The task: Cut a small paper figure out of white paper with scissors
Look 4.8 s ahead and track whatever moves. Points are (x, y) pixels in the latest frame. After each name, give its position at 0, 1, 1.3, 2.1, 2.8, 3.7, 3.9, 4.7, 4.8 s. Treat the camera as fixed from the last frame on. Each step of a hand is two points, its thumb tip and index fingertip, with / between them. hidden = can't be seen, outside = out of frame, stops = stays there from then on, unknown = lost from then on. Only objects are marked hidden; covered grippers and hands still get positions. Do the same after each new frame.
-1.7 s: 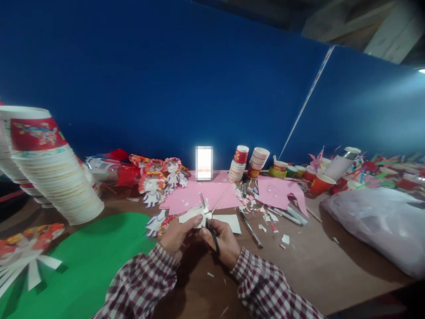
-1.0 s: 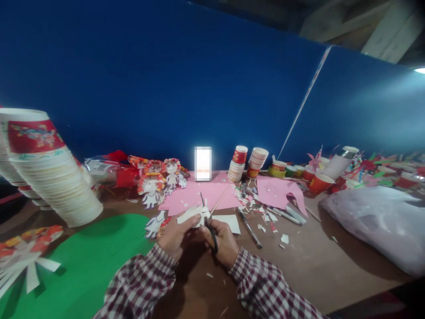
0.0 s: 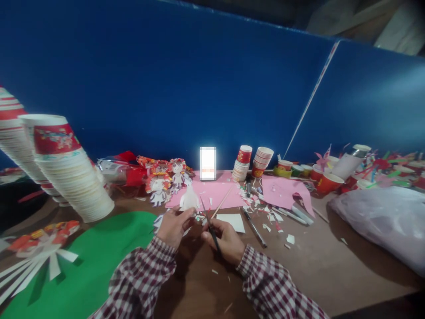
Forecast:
white paper figure cutout: (191, 200) (195, 206) stops
left hand: (197, 209)/(192, 208) (203, 214)/(197, 210) (202, 214)/(197, 210) (203, 214)/(198, 210) (203, 214)/(197, 211) (203, 213)/(197, 212) (202, 213)/(197, 211) (205, 215)/(199, 214) (205, 215)/(199, 213)

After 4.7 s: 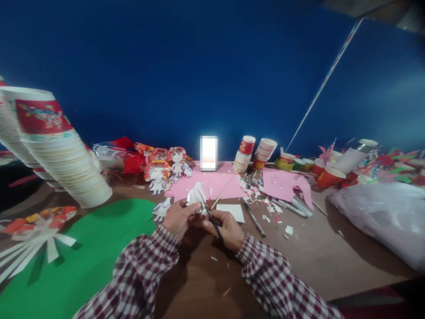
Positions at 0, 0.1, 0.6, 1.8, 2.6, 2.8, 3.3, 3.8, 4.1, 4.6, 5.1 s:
right hand: (201, 226)/(205, 228) (201, 226)/(204, 227) (200, 225)/(204, 226) (202, 224)/(205, 226) (201, 225)/(198, 220) (202, 223)/(197, 218) (201, 224)/(200, 221) (202, 222)/(199, 222) (202, 222)/(199, 222) (201, 223)/(201, 222) (203, 222)/(203, 222)

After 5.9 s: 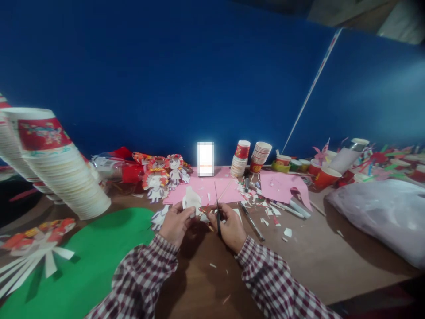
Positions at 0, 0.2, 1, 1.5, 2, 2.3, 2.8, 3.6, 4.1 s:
black-handled scissors: (218, 214) (217, 215) (217, 208) (218, 206) (216, 216) (213, 228) (218, 232) (231, 254) (245, 242)
white paper figure cutout: (192, 200) (194, 200) (193, 200) (173, 258) outside outside outside (164, 280) (162, 286)
left hand: (198, 207)/(194, 202) (200, 210)/(197, 203) (198, 209)/(193, 201) (177, 280)/(172, 257) outside outside outside (165, 293)/(170, 274) (159, 298)/(165, 277)
right hand: (208, 214)/(210, 211) (207, 216)/(209, 213) (213, 212)/(222, 210) (219, 215)/(225, 213) (215, 229)/(222, 232) (208, 245)/(217, 241) (212, 250)/(222, 248) (248, 270)/(237, 249) (261, 254)/(247, 237)

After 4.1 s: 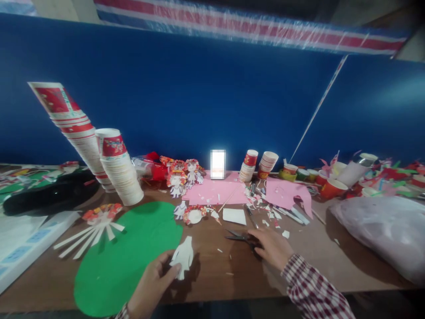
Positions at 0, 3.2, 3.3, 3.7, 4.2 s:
black-handled scissors: (247, 238) (250, 228) stops
white paper figure cutout: (183, 256) hidden hidden (183, 242) (196, 248)

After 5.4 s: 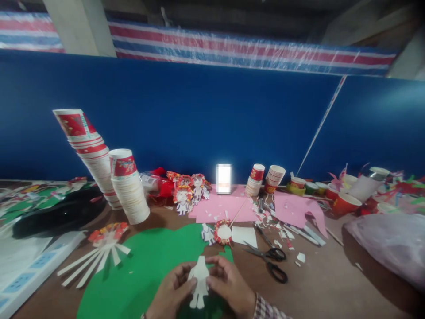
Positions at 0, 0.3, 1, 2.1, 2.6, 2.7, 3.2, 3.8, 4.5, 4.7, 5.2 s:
black-handled scissors: (266, 257) (266, 257) (266, 257) (266, 257) (273, 259) (273, 259) (284, 266) (296, 290) (234, 289) (234, 286) (234, 286)
white paper figure cutout: (199, 280) (190, 263) (187, 262) (191, 267) (187, 259) (190, 259) (189, 263) (192, 266) (203, 279) stops
round red floral paper cutout: (224, 232) (224, 232) (224, 232) (224, 232) (224, 232) (224, 232) (258, 232) (262, 235) stops
left hand: (198, 275)/(198, 264) (190, 260)/(187, 247) (185, 271)/(188, 258) (192, 265)/(189, 262) (195, 256)/(192, 255) (196, 256)/(194, 253) (196, 257)/(195, 259) (199, 258)/(198, 259) (214, 269)/(211, 274) stops
right hand: (206, 280)/(205, 263) (216, 288)/(212, 272) (219, 294)/(213, 280) (274, 257)/(265, 253) (281, 270)/(273, 260) (285, 273)/(273, 262) (295, 278)/(282, 261) (309, 309)/(290, 290) (226, 311)/(220, 292) stops

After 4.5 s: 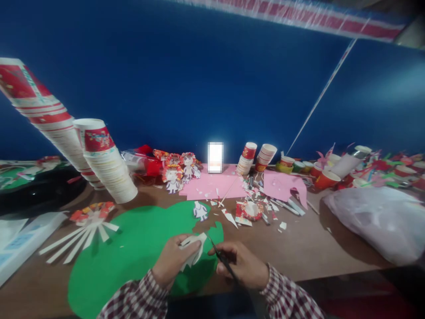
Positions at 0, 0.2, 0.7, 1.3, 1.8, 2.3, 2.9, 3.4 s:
black-handled scissors: (221, 257) (221, 254) (221, 255) (221, 255) (222, 255) (222, 254) (243, 241) (253, 246)
white paper figure cutout: (193, 249) (194, 248) (195, 249) (197, 248) (196, 248) (196, 248) (187, 240) (192, 242)
left hand: (203, 240)/(200, 244) (204, 241)/(201, 245) (205, 241)/(201, 246) (205, 242)/(202, 248) (206, 241)/(202, 248) (205, 240)/(202, 246) (191, 242)/(192, 230) (193, 252)/(196, 240)
right hand: (214, 273)/(209, 259) (215, 273)/(209, 259) (215, 275)/(208, 261) (215, 274)/(210, 260) (214, 274)/(211, 263) (214, 269)/(211, 262) (248, 252)/(250, 243) (265, 259)/(258, 243)

